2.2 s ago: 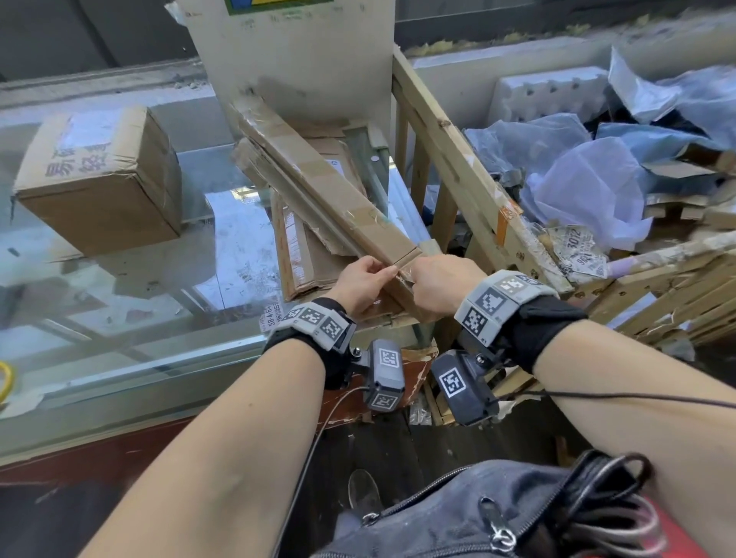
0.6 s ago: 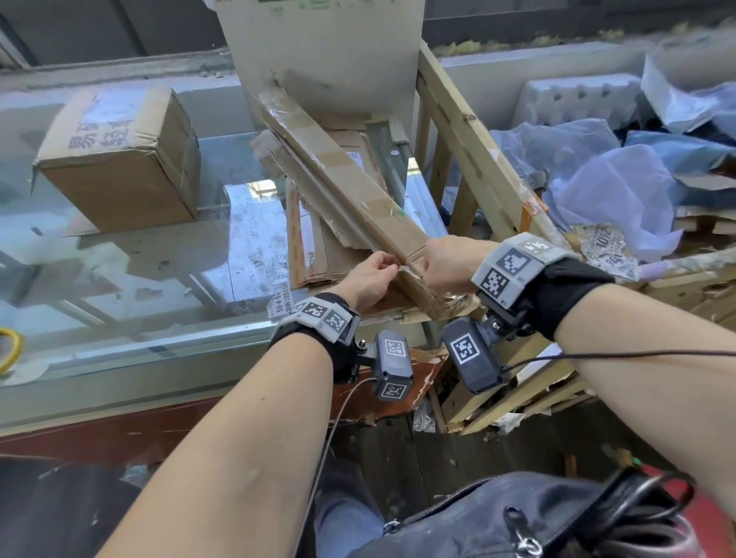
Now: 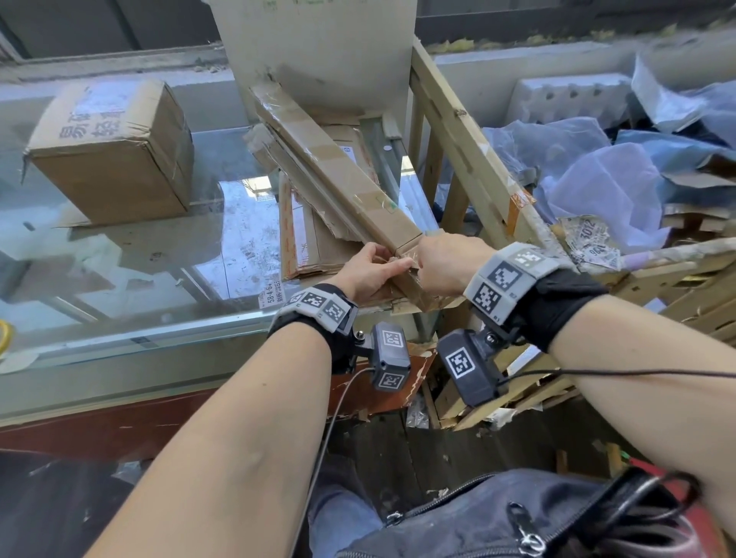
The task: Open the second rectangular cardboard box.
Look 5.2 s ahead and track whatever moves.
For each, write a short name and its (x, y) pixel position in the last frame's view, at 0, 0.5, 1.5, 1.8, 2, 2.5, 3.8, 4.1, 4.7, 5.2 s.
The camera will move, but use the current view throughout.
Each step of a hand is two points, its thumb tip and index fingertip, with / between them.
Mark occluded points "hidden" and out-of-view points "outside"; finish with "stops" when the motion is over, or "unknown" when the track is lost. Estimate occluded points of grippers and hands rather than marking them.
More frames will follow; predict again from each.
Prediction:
long narrow cardboard box: (342, 186) (342, 188) (344, 188) (343, 189) (342, 189) (347, 190) (330, 192) stops
small metal utility knife: (413, 261) (420, 261) (416, 280) (414, 282) (417, 289) (436, 266) (408, 277) (395, 292) (396, 297) (393, 298)
left hand: (410, 258)/(392, 253) (403, 256)/(391, 255) (402, 256)/(392, 256) (396, 264)/(392, 258) (393, 269)/(394, 261) (402, 257)/(388, 253) (387, 309)/(366, 273) (394, 314)/(367, 278) (389, 318)/(365, 278) (386, 323)/(365, 279)
right hand: (424, 272)/(425, 273) (429, 266)/(434, 275) (436, 295)/(444, 294) (434, 294)/(441, 296) (444, 298)/(450, 302) (440, 265)/(455, 284) (415, 271)/(429, 278) (402, 285)/(412, 289) (419, 283)/(417, 295) (406, 295)/(408, 299)

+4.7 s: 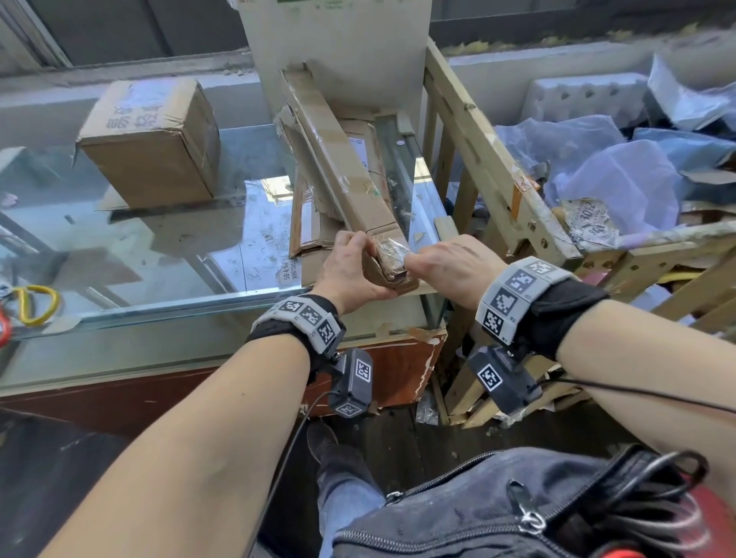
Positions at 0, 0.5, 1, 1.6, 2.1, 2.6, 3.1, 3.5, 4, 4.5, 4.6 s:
long narrow cardboard box: (342, 170) (342, 170) (343, 170) (343, 169) (343, 171) (342, 169) (329, 175) (331, 175) (333, 178) (361, 152) (366, 148)
small metal utility knife: (401, 270) (399, 271) (396, 273) hidden hidden hidden (416, 271) (415, 265) (433, 249) (458, 225) (463, 220)
left hand: (395, 294)/(374, 255) (393, 298)/(374, 257) (392, 296)/(374, 259) (393, 296)/(373, 262) (393, 298)/(372, 263) (399, 281)/(374, 262) (401, 281)/(373, 266) (403, 283)/(373, 264) (404, 280)/(383, 242) (483, 189)/(440, 160) (486, 185)/(443, 156)
right hand: (424, 257)/(421, 269) (411, 269)/(413, 274) (416, 258)/(416, 270) (421, 254)/(427, 265) (417, 261)/(426, 269) (425, 257)/(427, 268) (431, 254)/(436, 266) (432, 251)/(436, 264) (442, 242)/(457, 259) (510, 172)/(506, 192) (512, 171)/(505, 192)

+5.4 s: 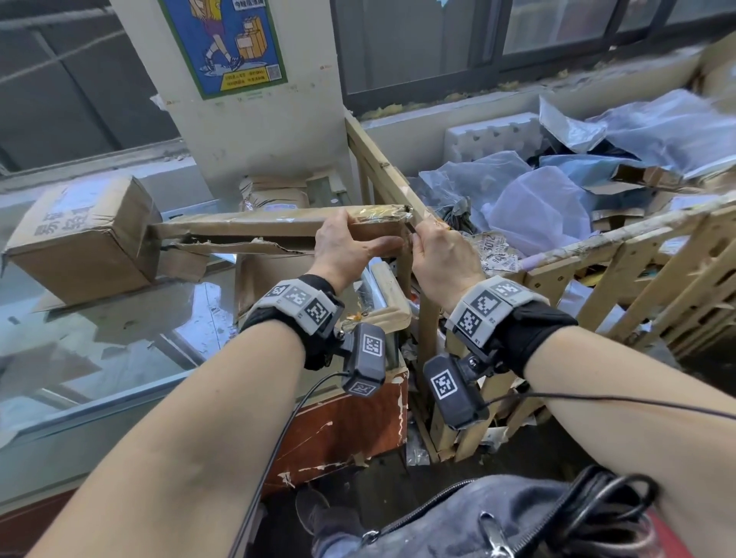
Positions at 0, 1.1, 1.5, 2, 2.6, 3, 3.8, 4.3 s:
long narrow cardboard box: (285, 229) (277, 239) (275, 243) (276, 243) (285, 235) (291, 228) (297, 218) (295, 216)
small metal utility knife: (411, 228) (419, 233) (411, 235) (426, 233) hidden hidden (428, 265) (430, 273)
left hand: (399, 237)/(365, 219) (383, 235)/(364, 236) (384, 241)/(357, 246) (398, 249)/(364, 247) (405, 262)/(397, 244) (392, 253)/(377, 241) (366, 301)/(366, 195) (382, 269)/(379, 177)
right hand: (416, 231)/(418, 241) (394, 249)/(394, 238) (396, 251)/(403, 239) (409, 243)/(406, 233) (416, 239)/(411, 243) (398, 232)/(403, 250) (397, 251)/(395, 267) (393, 236)/(396, 270)

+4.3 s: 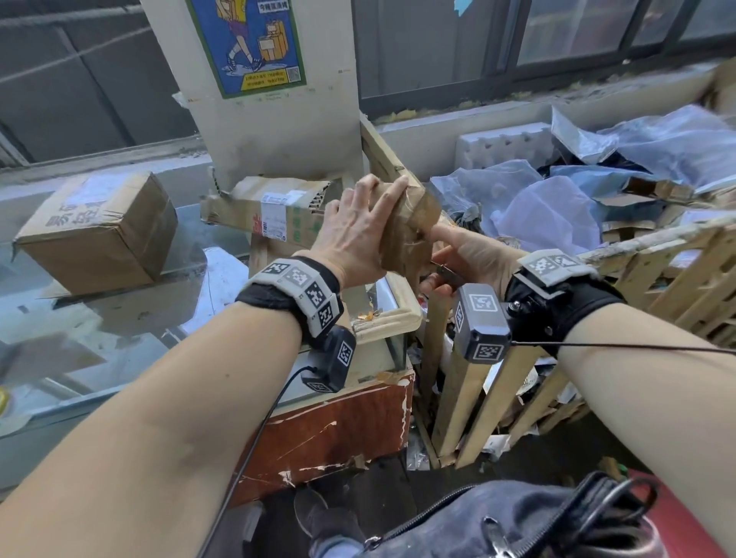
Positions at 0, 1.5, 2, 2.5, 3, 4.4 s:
long narrow cardboard box: (316, 214) (236, 290) (216, 298) (212, 302) (209, 291) (259, 268)
small metal utility knife: (447, 275) hidden (424, 222) (416, 222) (407, 245) (444, 255)
left hand: (399, 270)/(399, 179) (425, 257)/(410, 201) (407, 263)/(394, 212) (395, 262)/(384, 220) (378, 269)/(372, 219) (419, 279)/(380, 182)
right hand: (412, 238)/(413, 271) (451, 219)/(455, 229) (429, 220)/(434, 230) (425, 223)/(427, 232) (415, 247)/(417, 260) (422, 238)/(424, 251)

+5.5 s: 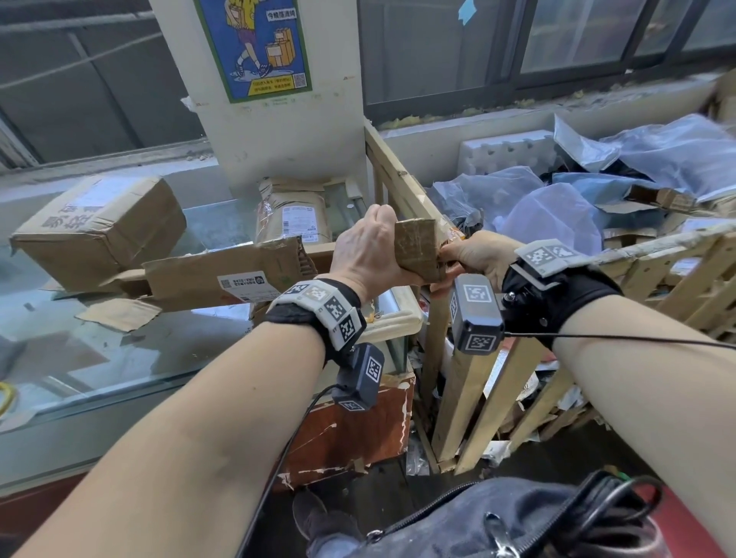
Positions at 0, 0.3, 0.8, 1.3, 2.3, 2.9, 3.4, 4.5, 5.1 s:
long narrow cardboard box: (270, 272) (270, 271) (270, 265) (280, 266) (327, 234) (323, 244) (325, 246) (328, 260) (324, 243)
small metal utility knife: hidden hidden hidden hidden (474, 256) (485, 247) (479, 248) (493, 262) (493, 262)
left hand: (430, 278)/(390, 236) (428, 278)/(389, 237) (421, 271)/(388, 233) (409, 261)/(402, 258) (375, 257)/(383, 258) (377, 279)/(386, 285) (381, 285)/(389, 290) (323, 340)/(343, 335) (372, 347)/(368, 324)
right hand: (428, 262)/(438, 270) (431, 273)/(434, 273) (449, 260)/(436, 259) (463, 249)/(456, 262) (457, 224)/(450, 244) (500, 241)/(494, 251) (492, 248)/(492, 248) (420, 285)/(418, 297) (411, 273)/(403, 283)

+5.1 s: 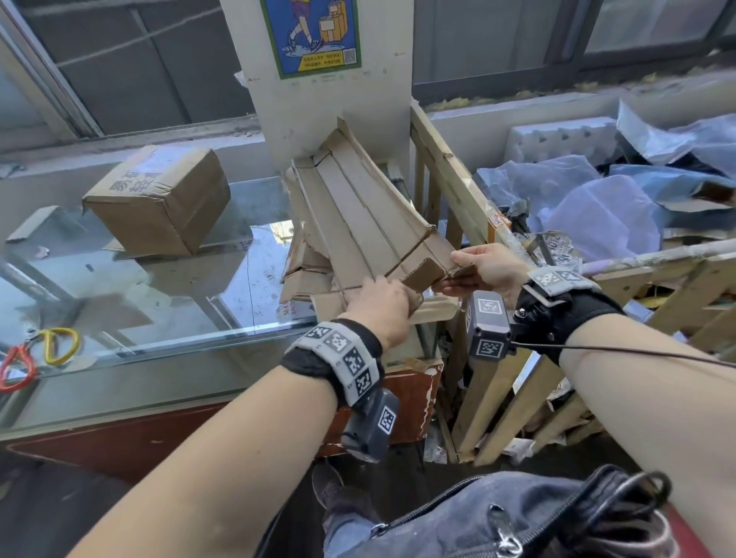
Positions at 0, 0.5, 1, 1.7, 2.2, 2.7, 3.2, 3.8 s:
long narrow cardboard box: (366, 221) (349, 213) (322, 174) (337, 141) (290, 169) (306, 215) (315, 231) (303, 248)
left hand: (406, 327)/(403, 305) (379, 280)/(390, 278) (358, 331)/(336, 247) (297, 200)/(327, 153) (247, 184)/(237, 181) (236, 235)/(273, 257) (258, 246)/(263, 271) (283, 264)/(262, 270)
right hand: (452, 256)/(443, 266) (409, 246)/(402, 260) (387, 258)/(376, 237) (359, 176)/(348, 161) (331, 169)/(337, 192) (327, 266)/(324, 247) (364, 289)/(360, 259) (361, 290)/(360, 258)

